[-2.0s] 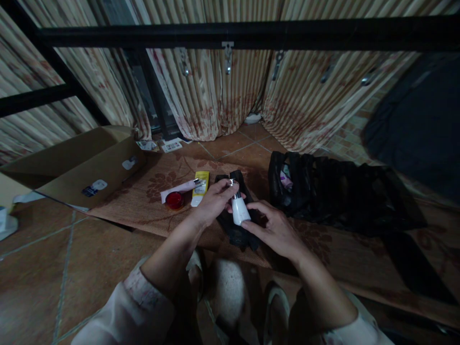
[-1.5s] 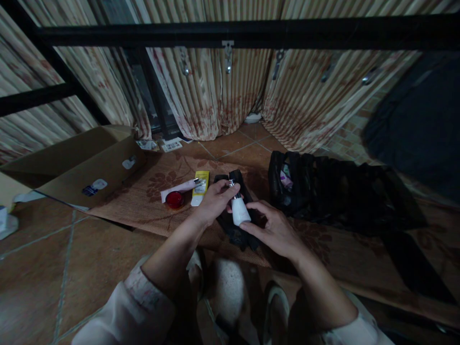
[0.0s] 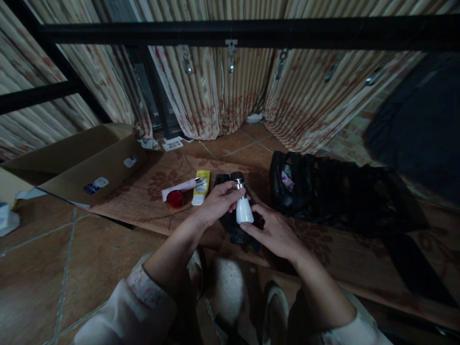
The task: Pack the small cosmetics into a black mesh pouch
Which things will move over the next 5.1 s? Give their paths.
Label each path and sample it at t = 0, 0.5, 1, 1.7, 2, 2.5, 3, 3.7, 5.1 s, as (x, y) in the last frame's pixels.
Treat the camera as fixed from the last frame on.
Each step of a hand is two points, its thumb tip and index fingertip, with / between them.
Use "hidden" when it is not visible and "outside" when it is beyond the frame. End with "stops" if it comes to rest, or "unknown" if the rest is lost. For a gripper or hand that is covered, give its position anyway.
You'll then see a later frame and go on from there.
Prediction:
left hand: (248, 189)/(246, 195) (249, 191)/(246, 196) (249, 190)/(246, 197) (248, 190)/(245, 196) (248, 191)/(245, 197) (249, 191)/(245, 197) (249, 191)/(245, 198) (250, 192)/(247, 198) (240, 183)/(241, 187)

